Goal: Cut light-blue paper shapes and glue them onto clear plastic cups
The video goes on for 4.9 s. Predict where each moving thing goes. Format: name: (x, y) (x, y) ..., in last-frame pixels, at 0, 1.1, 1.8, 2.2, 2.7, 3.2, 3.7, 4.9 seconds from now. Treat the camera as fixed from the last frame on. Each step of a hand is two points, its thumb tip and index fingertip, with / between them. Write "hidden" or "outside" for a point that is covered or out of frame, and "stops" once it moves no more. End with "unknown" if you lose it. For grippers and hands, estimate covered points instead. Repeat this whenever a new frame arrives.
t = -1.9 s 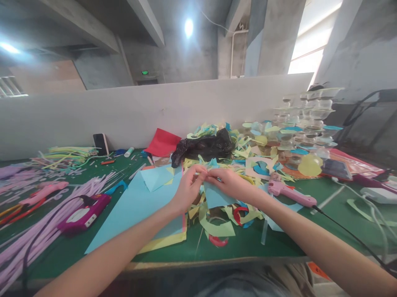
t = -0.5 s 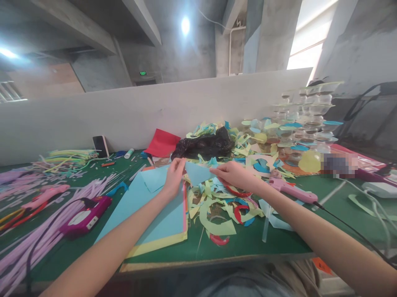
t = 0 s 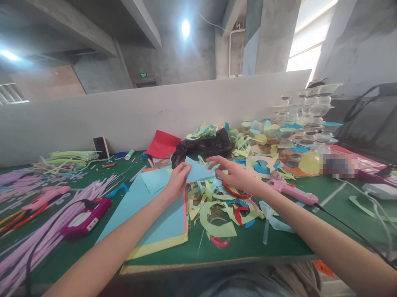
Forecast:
folded light-blue paper piece: (198, 171) (204, 174) (203, 176) (208, 176) (210, 173) (212, 176) (214, 173) (208, 169)
left hand: (195, 164)/(192, 168) (208, 174)/(206, 173) (202, 170)/(200, 172) (206, 174)/(208, 174) (208, 177)/(208, 178) (208, 178)/(208, 178) (212, 179)/(208, 185) (207, 173)/(203, 182)
right hand: (216, 170)/(205, 164) (209, 174)/(214, 181) (215, 177)/(207, 182) (209, 175)/(222, 181) (209, 175)/(224, 180) (209, 170)/(217, 176) (212, 165)/(220, 172) (211, 174)/(222, 182)

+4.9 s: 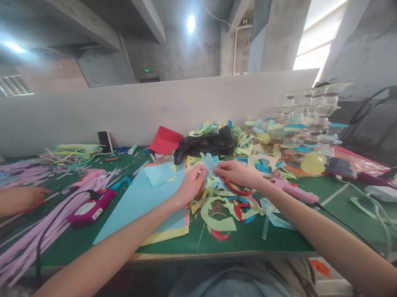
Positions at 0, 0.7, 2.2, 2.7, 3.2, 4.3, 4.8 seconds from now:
folded light-blue paper piece: (210, 165) (205, 178) (201, 176) (203, 176) (203, 175) (204, 168) (210, 169)
left hand: (209, 169)/(205, 177) (207, 166)/(200, 176) (201, 164)/(195, 174) (201, 163)/(194, 173) (200, 163)/(194, 173) (196, 160)/(197, 165) (205, 168)/(206, 172)
right hand: (213, 170)/(224, 178) (210, 180)/(221, 186) unknown

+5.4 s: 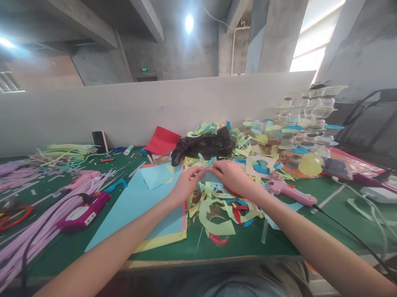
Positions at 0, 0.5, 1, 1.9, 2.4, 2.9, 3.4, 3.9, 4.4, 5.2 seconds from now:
folded light-blue paper piece: (209, 175) (206, 171) (205, 169) (205, 169) (202, 163) (210, 175) (204, 167) (204, 166) (210, 159) (192, 161)
left hand: (205, 170)/(207, 176) (202, 167)/(203, 173) (200, 165)/(201, 171) (200, 166)/(199, 170) (200, 168)/(194, 159) (213, 183)/(216, 180) (198, 166)/(198, 170) (178, 158)/(180, 162) (202, 176)/(209, 170) (192, 163)/(191, 169)
right hand: (208, 168)/(217, 177) (208, 169)/(212, 176) (210, 167)/(218, 177) (212, 171)/(218, 177) (212, 166)/(221, 177) (216, 179)/(216, 185) (210, 170)/(223, 178) (213, 168)/(226, 176) (218, 162)/(226, 172) (225, 165)/(232, 172)

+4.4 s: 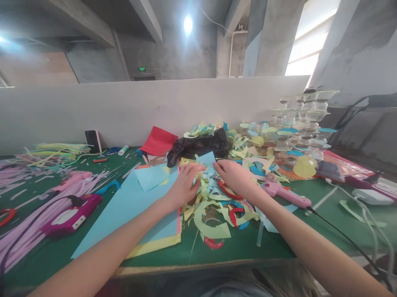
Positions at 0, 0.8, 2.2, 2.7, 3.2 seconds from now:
folded light-blue paper piece: (207, 161) (188, 162) (181, 156) (183, 158) (193, 165)
scissors with red and yellow handles: (231, 190) (231, 190) (224, 172) (220, 172) (216, 178)
left hand: (198, 178)/(205, 171) (188, 165)/(187, 170) (183, 162)/(180, 163) (183, 162)/(183, 164) (195, 171)/(196, 167)
right hand: (214, 163)/(222, 174) (221, 166)/(228, 174) (212, 169)/(225, 176) (213, 168)/(221, 177) (211, 173)/(218, 180)

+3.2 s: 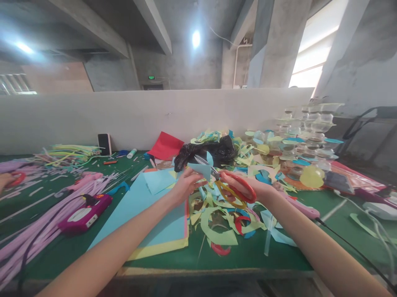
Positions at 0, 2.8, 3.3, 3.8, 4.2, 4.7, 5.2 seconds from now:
folded light-blue paper piece: (201, 170) (204, 173) (204, 174) (207, 175) (209, 174) (190, 160) (185, 160)
scissors with red and yellow handles: (227, 182) hidden hidden (228, 182) (231, 181) (229, 175) (234, 177)
left hand: (203, 175)/(204, 171) (200, 180)/(202, 179) (201, 178)/(201, 181) (203, 179)/(203, 181) (206, 181)/(207, 182) (191, 166)/(189, 168) (187, 166)/(185, 168)

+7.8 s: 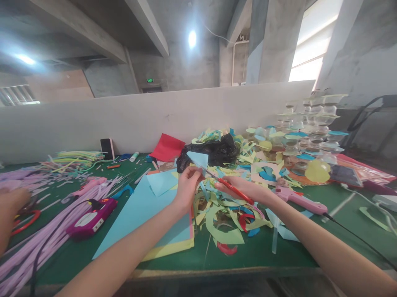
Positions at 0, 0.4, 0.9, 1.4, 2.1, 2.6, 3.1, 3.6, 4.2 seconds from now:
folded light-blue paper piece: (199, 159) (198, 160) (200, 161) (201, 161) (202, 163) (203, 165) (205, 166) (206, 167) (208, 168)
left hand: (202, 168)/(200, 172) (203, 169)/(201, 172) (205, 171)/(203, 172) (206, 171)/(204, 174) (203, 168)/(203, 172) (204, 170)/(203, 175) (206, 171)/(205, 177) (208, 173)/(208, 178) (210, 174)/(209, 180)

